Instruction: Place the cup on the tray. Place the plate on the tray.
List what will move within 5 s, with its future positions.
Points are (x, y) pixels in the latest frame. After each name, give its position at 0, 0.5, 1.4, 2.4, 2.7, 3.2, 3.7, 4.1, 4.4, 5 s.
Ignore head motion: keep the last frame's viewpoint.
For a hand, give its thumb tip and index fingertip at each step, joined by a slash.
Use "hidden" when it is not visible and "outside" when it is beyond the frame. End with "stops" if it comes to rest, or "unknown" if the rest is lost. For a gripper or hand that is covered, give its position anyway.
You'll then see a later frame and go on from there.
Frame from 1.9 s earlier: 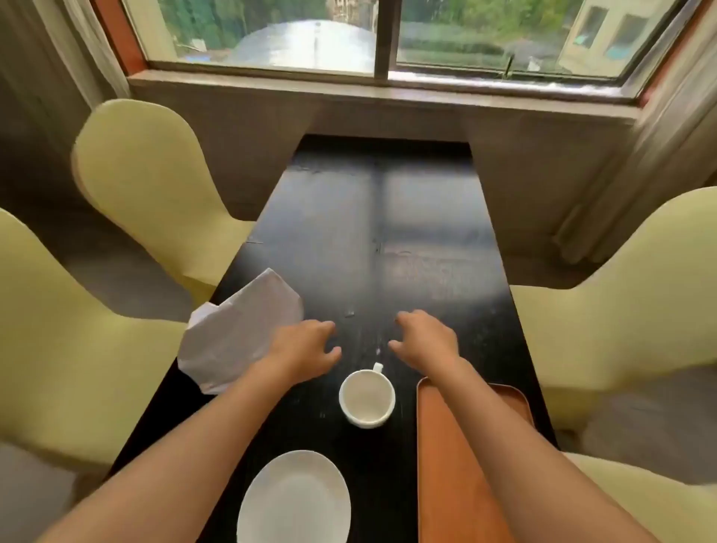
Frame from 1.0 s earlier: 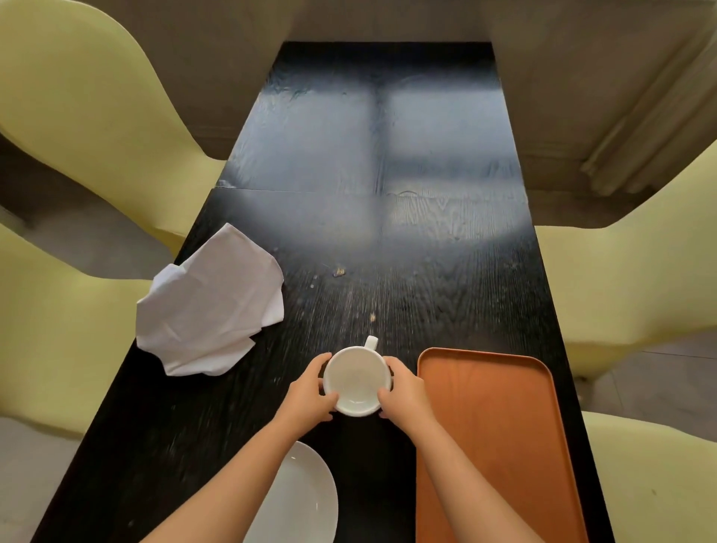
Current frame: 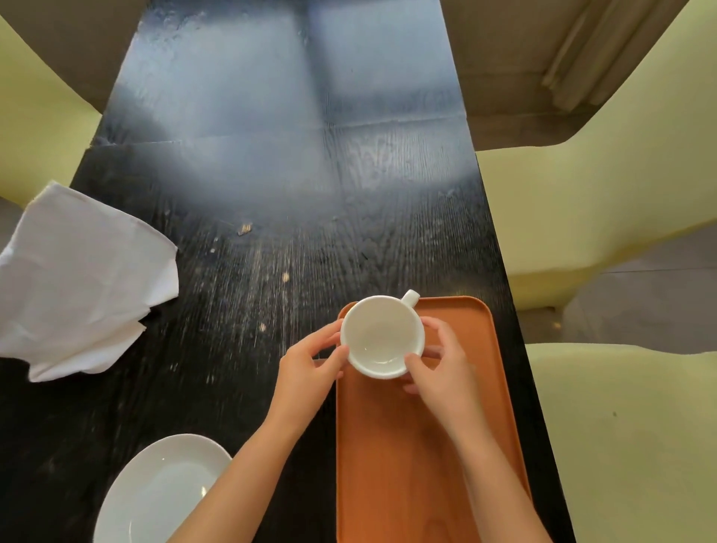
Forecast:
white round plate: (166, 506) (166, 506) (166, 506) (189, 531) (279, 511) (405, 469) (407, 474) (408, 472) (416, 438) (416, 438)
left hand: (350, 344)/(351, 313) (348, 343)/(350, 312) (114, 538)/(99, 497) outside/(121, 501) (212, 522)/(205, 482) (340, 472)/(330, 427) (342, 478)/(332, 434) (340, 485)/(335, 444) (322, 488)/(319, 450) outside/(24, 519)
right hand: (404, 352)/(411, 320) (400, 351)/(407, 316) (223, 511)/(229, 454) (247, 502)/(237, 473) (338, 492)/(323, 462) (463, 460)/(459, 425) (470, 464)/(469, 428) (472, 470)/(473, 434) (417, 479)/(416, 455) (78, 512)/(86, 468)

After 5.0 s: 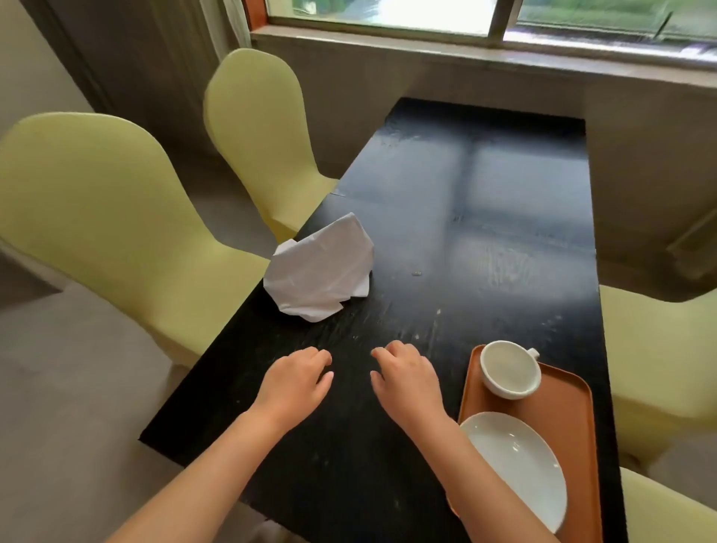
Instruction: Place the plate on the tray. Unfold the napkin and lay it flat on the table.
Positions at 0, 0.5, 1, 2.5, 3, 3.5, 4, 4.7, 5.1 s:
white cloth napkin: (322, 270) (322, 270) (319, 270) (332, 321) (364, 285) (371, 211) (347, 338) (339, 380) (333, 386)
left hand: (335, 369)/(334, 360) (276, 316)/(281, 298) (291, 309)/(293, 309) (273, 256)/(270, 260) (258, 161)/(263, 163) (223, 138)/(224, 140) (221, 369)/(226, 367) (195, 448)/(199, 445) (202, 450)/(212, 422)
right hand: (372, 363)/(371, 348) (314, 317)/(317, 304) (315, 311)/(315, 315) (354, 224)/(364, 237) (454, 159)/(455, 169) (485, 159)/(490, 174) (408, 450)/(397, 432) outside/(375, 530) (354, 535)/(366, 517)

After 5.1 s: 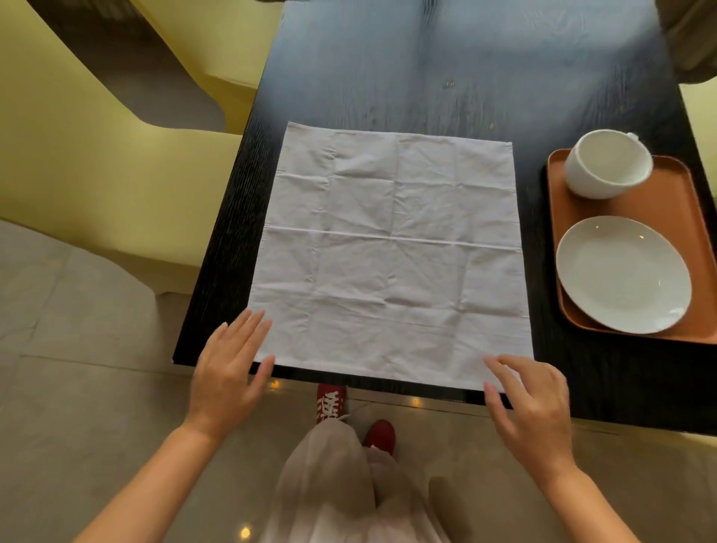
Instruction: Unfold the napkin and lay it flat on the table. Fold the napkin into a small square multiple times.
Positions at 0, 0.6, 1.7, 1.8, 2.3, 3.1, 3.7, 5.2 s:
white cloth napkin: (391, 244) (391, 244) (391, 244) (391, 244) (391, 244) (391, 244) (391, 244) (390, 218)
left hand: (271, 350)/(267, 317) (324, 322)/(315, 282) (316, 226)/(300, 193) (340, 219)/(329, 187) (384, 175)/(385, 140) (357, 244)/(364, 206) (348, 396)/(360, 323) (274, 174)/(277, 173)
right hand: (490, 377)/(490, 358) (457, 334)/(467, 294) (472, 227)/(501, 198) (446, 221)/(470, 186) (412, 171)/(418, 141) (437, 234)/(442, 200) (416, 401)/(416, 333) (485, 184)/(487, 185)

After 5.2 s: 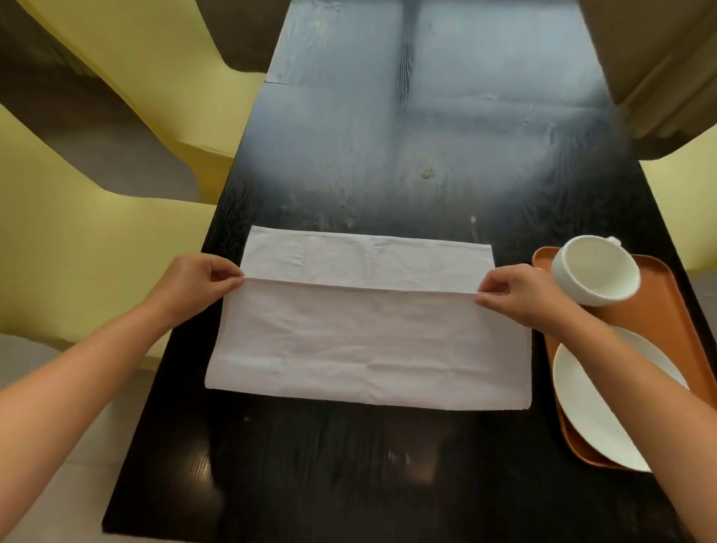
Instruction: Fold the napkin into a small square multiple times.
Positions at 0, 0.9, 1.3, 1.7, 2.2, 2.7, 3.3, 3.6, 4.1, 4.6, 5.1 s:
white cloth napkin: (371, 325) (369, 298) (368, 294) (367, 293) (367, 293) (367, 293) (367, 293) (365, 294) (369, 379) (379, 423) (368, 435)
left hand: (240, 280)/(244, 276) (257, 224)/(260, 224) (257, 224)/(254, 215) (370, 264)/(375, 233) (303, 268)/(293, 232) (368, 319)/(370, 284) (343, 343)/(323, 291) (335, 349)/(314, 296) (329, 453)/(308, 388) (385, 497)/(361, 426) (407, 444)/(397, 401)
right hand: (472, 295)/(474, 295) (480, 244)/(481, 245) (482, 239)/(484, 237) (377, 265)/(382, 233) (457, 268)/(476, 236) (385, 318)/(391, 280) (472, 353)/(508, 330) (496, 354)/(512, 352) (527, 461)/(524, 474) (545, 518)/(548, 508) (492, 477)/(496, 450)

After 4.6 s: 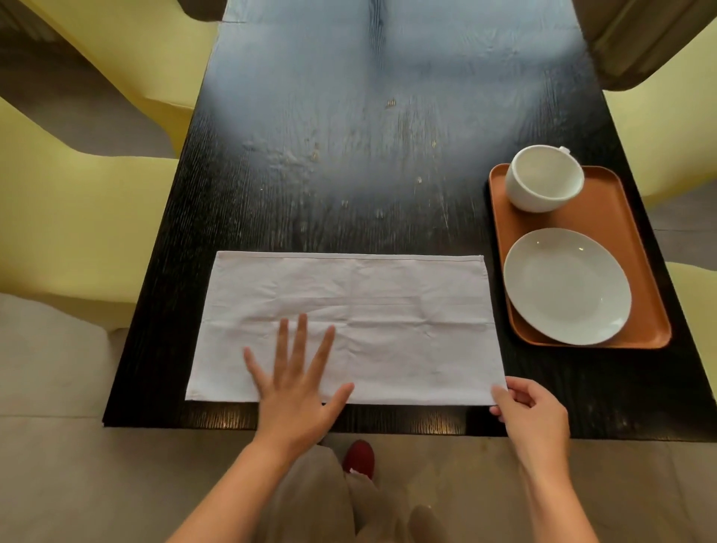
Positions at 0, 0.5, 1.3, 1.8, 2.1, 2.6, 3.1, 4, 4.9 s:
white cloth napkin: (347, 327) (331, 325) (284, 319) (282, 326) (287, 329) (284, 334) (284, 334) (284, 334) (274, 334)
left hand: (351, 379)/(330, 327) (369, 334)/(361, 304) (251, 251)/(254, 255) (217, 270)/(215, 273) (215, 270)/(211, 267) (264, 272)/(275, 243) (243, 295)/(244, 259) (243, 434)/(248, 364) (191, 368)/(188, 341)
right hand: (493, 389)/(496, 381) (435, 341)/(437, 317) (206, 350)/(207, 323) (182, 369)/(179, 339) (185, 397)/(184, 364) (286, 269)/(291, 234) (322, 282)/(333, 246) (320, 401)/(334, 354) (353, 349)/(340, 349)

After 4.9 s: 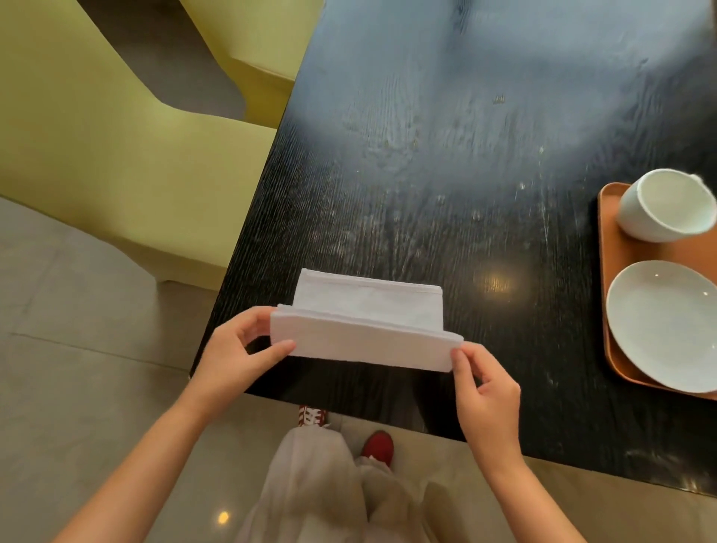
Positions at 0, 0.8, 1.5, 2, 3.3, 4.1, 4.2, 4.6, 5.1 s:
white cloth napkin: (367, 324) (370, 315) (370, 313) (370, 313) (384, 317) (363, 357) (362, 356) (355, 353) (354, 350)
left hand: (294, 345)/(294, 317) (304, 297)/(300, 302) (367, 310)/(368, 272) (339, 320)/(338, 275) (409, 356)/(413, 313) (336, 379)/(342, 378) (333, 376)/(338, 377) (324, 370)/(324, 380) (355, 355)/(339, 318)
right hand: (452, 354)/(441, 352) (443, 296)/(445, 308) (383, 311)/(391, 274) (408, 322)/(419, 280) (451, 308)/(440, 305) (394, 359)/(393, 354) (390, 352)/(390, 347) (383, 342)/(387, 344) (364, 347)/(358, 307)

